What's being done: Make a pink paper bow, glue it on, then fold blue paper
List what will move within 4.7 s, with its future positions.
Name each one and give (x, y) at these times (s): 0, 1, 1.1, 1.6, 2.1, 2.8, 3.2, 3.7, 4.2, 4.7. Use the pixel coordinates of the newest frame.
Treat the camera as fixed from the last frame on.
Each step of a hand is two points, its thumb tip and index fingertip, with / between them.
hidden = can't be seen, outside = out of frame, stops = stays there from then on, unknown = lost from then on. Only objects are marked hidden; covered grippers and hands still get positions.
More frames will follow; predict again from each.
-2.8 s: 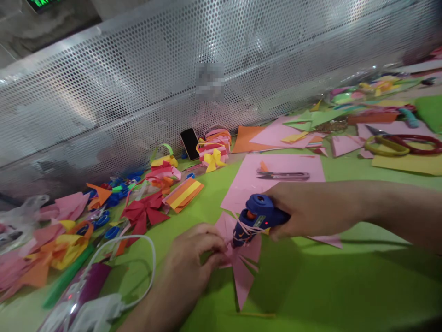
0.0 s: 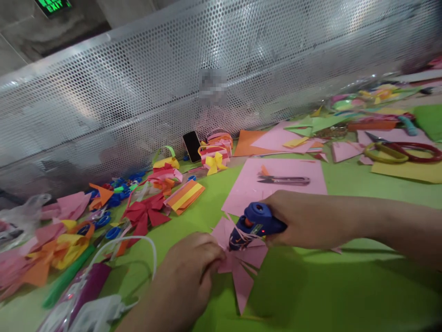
blue hot glue gun: (253, 224) (264, 222) (264, 222) (265, 224) (260, 232) (261, 184) (261, 190) (262, 171) outside hidden
pink paper bow: (238, 257) (235, 257) (235, 257) (235, 258) (232, 257) (232, 248) (222, 266) (210, 250) (208, 252) (214, 260)
left hand: (212, 261)/(228, 267) (213, 246)/(220, 240) (214, 247)/(220, 240) (213, 247)/(221, 227) (217, 239)/(225, 235) (217, 230)/(221, 235) (212, 243)/(223, 250) (206, 225)/(204, 230) (208, 224)/(203, 227) (211, 232)/(209, 226)
right hand: (269, 238)/(272, 236) (271, 232)/(278, 234) (270, 235)/(275, 237) (269, 239)/(275, 244) (260, 246)/(271, 250) (258, 208)/(271, 210) (256, 208)/(268, 211) (271, 185)/(272, 178) outside (234, 216)/(228, 208)

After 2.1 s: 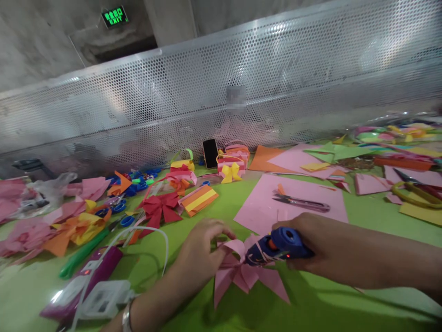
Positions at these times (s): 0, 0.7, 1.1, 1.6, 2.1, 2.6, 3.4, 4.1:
blue hot glue gun: (278, 247) (285, 200) (283, 206) (284, 188) outside hidden hidden hidden
pink paper bow: (242, 267) (244, 258) (232, 274) (223, 255) (220, 257) (226, 266) (228, 231) (224, 241)
left hand: (229, 246)/(238, 244) (232, 236)/(235, 243) (225, 248)/(235, 258) (222, 230)/(219, 234) (223, 229)/(216, 231) (227, 237)/(224, 231) (232, 235)/(230, 235) (235, 242)/(225, 242)
right hand: (277, 261)/(288, 268) (279, 223)/(292, 228) (276, 222)/(288, 228) (292, 204)/(293, 196) outside (253, 226)/(247, 217) (239, 210)/(247, 212) (236, 225)/(230, 231)

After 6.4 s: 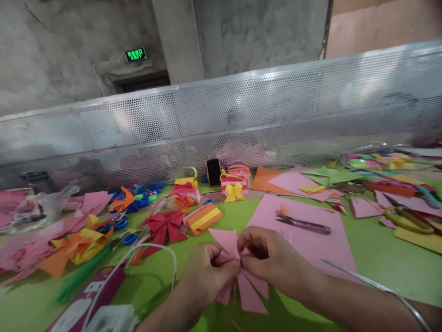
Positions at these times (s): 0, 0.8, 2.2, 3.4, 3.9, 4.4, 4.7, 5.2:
pink paper bow: (238, 266) (240, 266) (247, 284) (228, 242) (224, 245) (224, 253) stops
left hand: (239, 265)/(228, 270) (245, 264)/(228, 272) (220, 222)/(222, 233) (236, 246)/(228, 246) (233, 251)/(228, 240) (234, 258)/(226, 240) (233, 260)/(227, 240) unknown
right hand: (246, 262)/(239, 255) (247, 260)/(239, 254) (254, 274)/(230, 257) unknown

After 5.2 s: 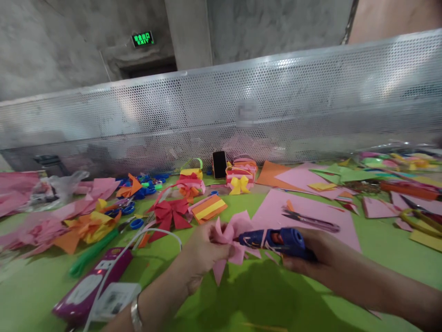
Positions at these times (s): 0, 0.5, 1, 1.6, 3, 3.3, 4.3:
blue hot glue gun: (278, 241) (281, 241) (279, 243) (279, 243) (335, 177) outside outside
pink paper bow: (229, 241) (230, 242) (230, 241) hidden (251, 253) (250, 249) (255, 276)
right hand: (282, 259)/(276, 256) (283, 255)/(277, 251) (284, 260)/(285, 262) (286, 258)/(285, 260) (336, 189)/(341, 185) (439, 169)/outside (251, 252)/(249, 261)

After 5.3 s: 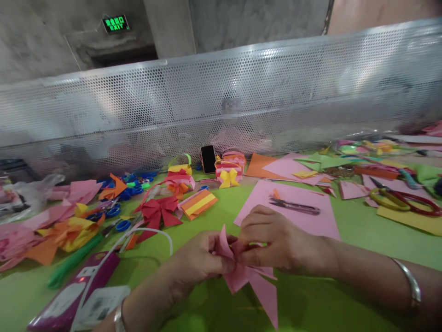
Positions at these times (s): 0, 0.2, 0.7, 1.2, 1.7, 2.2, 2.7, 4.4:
pink paper bow: (240, 267) (237, 266) (235, 254) (231, 240) (234, 245) (230, 255) (233, 254) (229, 247)
left hand: (242, 275)/(246, 259) (248, 278)/(250, 253) (240, 266)/(240, 240) (239, 254)/(238, 234) (233, 247)/(235, 248) (242, 253)/(242, 249) (245, 246)/(238, 232) (228, 226)/(227, 234)
right hand: (243, 259)/(248, 265) (242, 264)/(253, 267) (245, 241)/(239, 252) (244, 237)/(237, 204) (243, 231)/(234, 205) (238, 230)/(224, 221) (232, 237)/(223, 228) unknown

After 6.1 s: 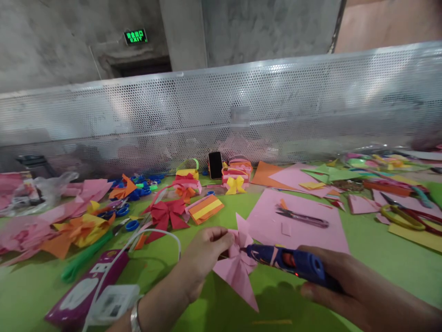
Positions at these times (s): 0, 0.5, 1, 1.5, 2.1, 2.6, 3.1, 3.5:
blue hot glue gun: (291, 263) (385, 187) outside stops
pink paper bow: (238, 257) (238, 251) (237, 248) (244, 268) (245, 270) (243, 270) (244, 268) (243, 266)
left hand: (239, 233)/(240, 245) (239, 230)/(236, 235) (240, 227)/(235, 232) (254, 242)/(246, 254) (255, 263)/(249, 248) (249, 259)/(248, 242) (254, 266)/(246, 241) (249, 262)/(247, 241)
right hand: (295, 284)/(284, 273) (368, 201)/(377, 206) outside (243, 239)/(241, 245) (252, 247)/(246, 251) (255, 249)/(248, 253) (254, 248)/(249, 250) (254, 245)/(250, 251)

